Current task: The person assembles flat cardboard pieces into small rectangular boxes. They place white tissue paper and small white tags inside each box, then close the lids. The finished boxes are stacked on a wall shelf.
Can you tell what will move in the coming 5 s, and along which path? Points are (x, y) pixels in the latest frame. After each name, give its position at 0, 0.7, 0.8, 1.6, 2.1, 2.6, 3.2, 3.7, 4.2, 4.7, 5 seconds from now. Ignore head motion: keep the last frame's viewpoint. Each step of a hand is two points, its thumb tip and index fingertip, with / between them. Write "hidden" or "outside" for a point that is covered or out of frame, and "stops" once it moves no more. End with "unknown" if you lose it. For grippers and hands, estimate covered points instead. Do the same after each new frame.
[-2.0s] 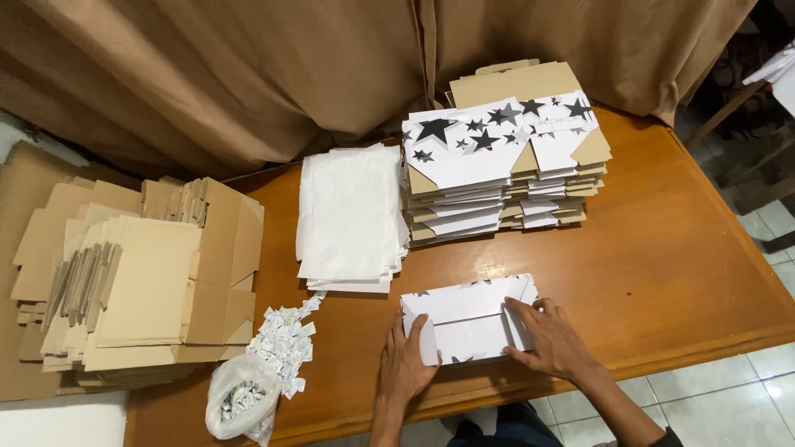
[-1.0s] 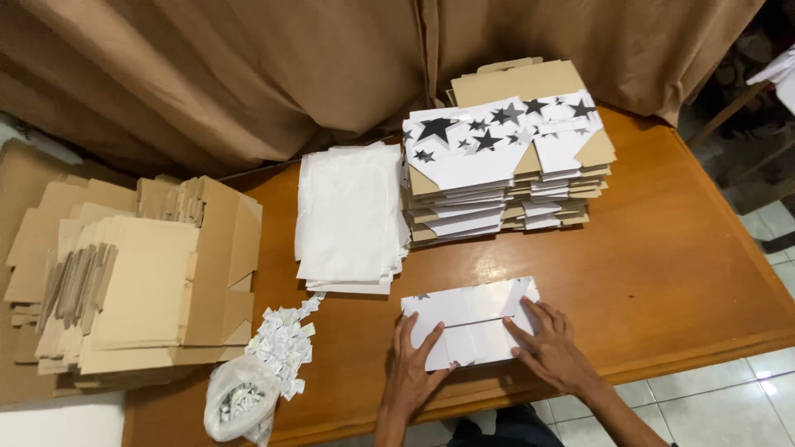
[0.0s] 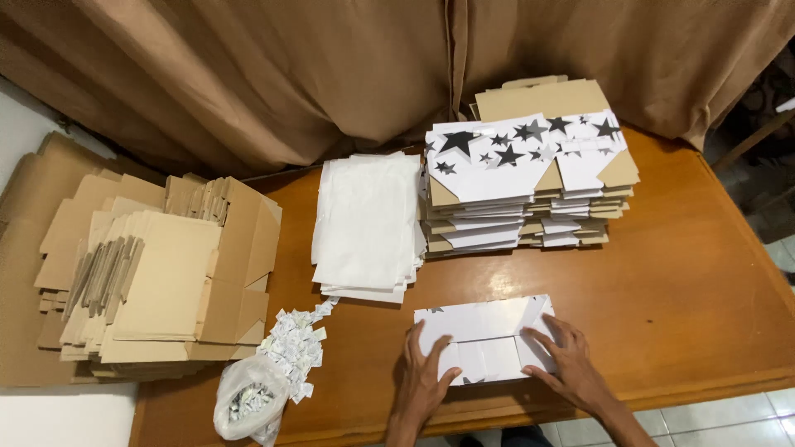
white cardboard box with black stars: (484, 340) (493, 320) (500, 314) (517, 298) (524, 307) (532, 316) (507, 318) (523, 313) (526, 319) (519, 302) (529, 305)
left hand: (462, 372)/(452, 340) (459, 357)/(405, 319) (459, 348)/(401, 312) (477, 338)/(453, 332) (474, 301)/(452, 279) (492, 353)/(476, 344) (445, 348)/(445, 344) (465, 335)/(449, 310) (457, 349)/(447, 330) (453, 340)/(450, 331) (459, 335)/(449, 326)
right hand: (525, 368)/(525, 332) (542, 341)/(581, 291) (568, 326)/(590, 289) (584, 331)/(590, 300) (575, 340)/(589, 325) (544, 345)/(567, 309) (555, 393)/(547, 321) (588, 296)/(578, 282) (563, 270)/(583, 257) (588, 301)/(588, 297) (589, 303)/(589, 294)

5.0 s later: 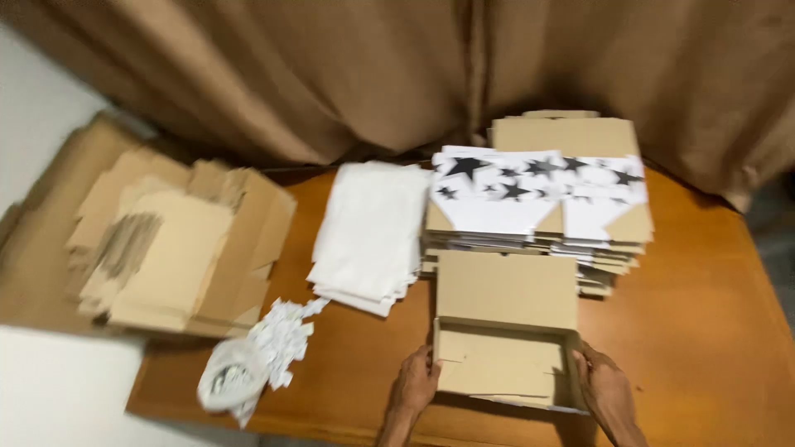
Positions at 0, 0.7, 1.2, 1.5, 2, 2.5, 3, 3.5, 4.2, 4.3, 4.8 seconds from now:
white cardboard box with black stars: (508, 345) (504, 321) stops
white tissue paper sheet: (370, 233) (370, 233) (370, 233) (370, 233) (370, 223) (355, 236) (360, 236) (451, 284) (487, 334) (489, 344) (494, 349)
left hand: (433, 360)/(426, 348) (378, 329)/(373, 327) (356, 291)/(357, 280) (359, 293)/(363, 276) (351, 280)/(355, 273) (331, 256)/(321, 248) (310, 223)/(297, 240) (391, 288)/(382, 270) (415, 312)/(415, 305) (417, 316)/(417, 312) (423, 332)/(421, 319)
right hand: (575, 354)/(579, 343) (412, 331)/(424, 307) (369, 295)/(381, 273) (383, 297)/(385, 268) (372, 291)/(373, 268) (380, 315)/(408, 263) (459, 347)/(481, 303) (528, 329)/(538, 287) (578, 354)/(583, 344) (581, 358)/(583, 354) (589, 359)/(592, 361)

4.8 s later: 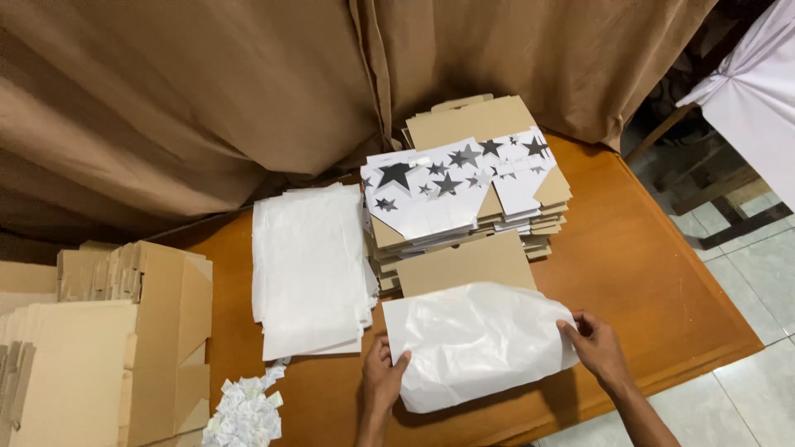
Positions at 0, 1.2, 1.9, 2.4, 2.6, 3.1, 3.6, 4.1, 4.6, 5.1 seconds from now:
white tissue paper sheet: (478, 345) (488, 348) (484, 362) (484, 356) (485, 356) (487, 358) (491, 348) (467, 341) stops
left hand: (409, 355)/(402, 343) (476, 378)/(461, 333) (452, 386)/(457, 333) (452, 380)/(457, 342) (455, 379)/(458, 337) (457, 390)/(458, 338) (480, 361)/(467, 344) (399, 414)/(368, 400) (303, 446)/(280, 441) (294, 416)/(280, 411)
right hand: (560, 323)/(562, 323) (520, 345)/(498, 325) (516, 356)/(488, 324) (517, 346)/(493, 319) (521, 348)/(494, 317) (519, 349)/(493, 325) (509, 356)/(496, 328) (423, 394)/(407, 361) (302, 441)/(293, 410) (270, 411)/(268, 392)

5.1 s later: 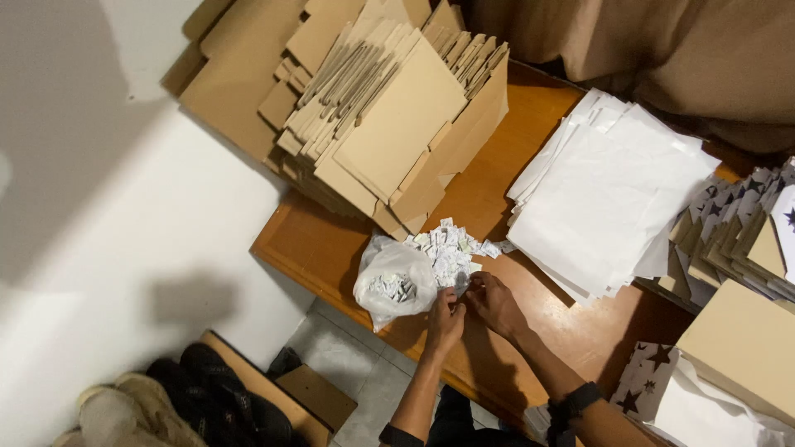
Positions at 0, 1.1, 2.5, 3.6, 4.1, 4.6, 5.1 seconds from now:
white cardboard box with black stars: (714, 379) (714, 379) (715, 432) (718, 428) (721, 431) (706, 422) outside
small white tag: (461, 296) (552, 346) (664, 426) (664, 426) (664, 426) (664, 426) hidden
left hand: (462, 306)/(451, 290) (562, 350)/(560, 338) (654, 355)/(638, 324) (630, 439)/(620, 397) (640, 406)/(626, 382) (683, 331)/(644, 286) (644, 347)/(638, 351)
right hand: (469, 294)/(475, 277) (576, 359)/(578, 354) outside outside outside outside outside

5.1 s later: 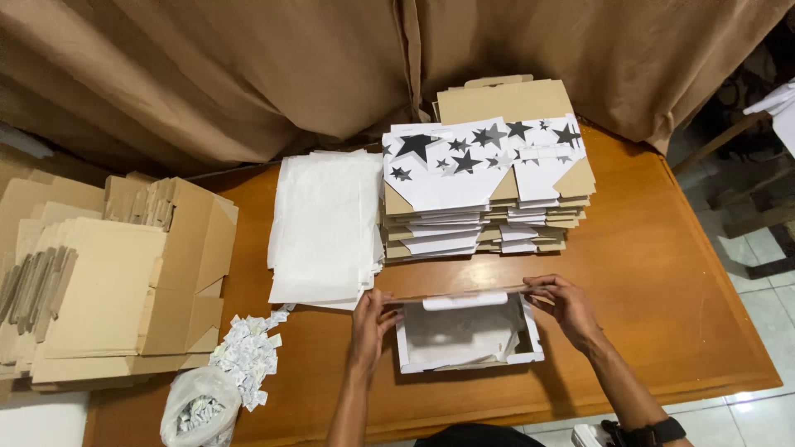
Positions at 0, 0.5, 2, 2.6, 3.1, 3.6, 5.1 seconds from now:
white cardboard box with black stars: (467, 325) (462, 333) (464, 318) (466, 319) (465, 321) (464, 324) (363, 435)
left hand: (370, 292)/(387, 294) (418, 351)/(404, 332) (445, 359)/(454, 348) (454, 357)/(455, 354) (455, 358)/(455, 355) (482, 389)/(476, 377) outside
right hand: (550, 286)/(533, 284) (499, 354)/(503, 320) (497, 363)/(480, 345) (485, 368)/(474, 352) (481, 366)/(474, 350) (527, 317)/(523, 296) (426, 398)/(406, 369)

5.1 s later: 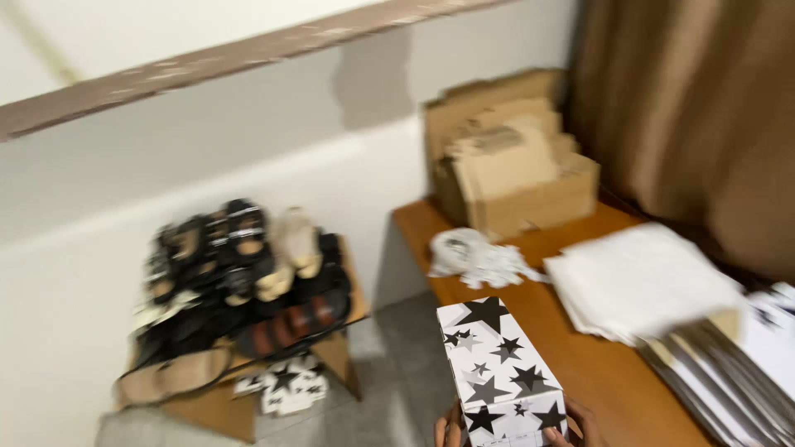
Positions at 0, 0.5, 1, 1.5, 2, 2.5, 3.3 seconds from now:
white cardboard box with black stars: (499, 370) (306, 338) outside outside outside outside outside
left hand: (466, 420)/(459, 401) (293, 418)/(283, 401) unknown

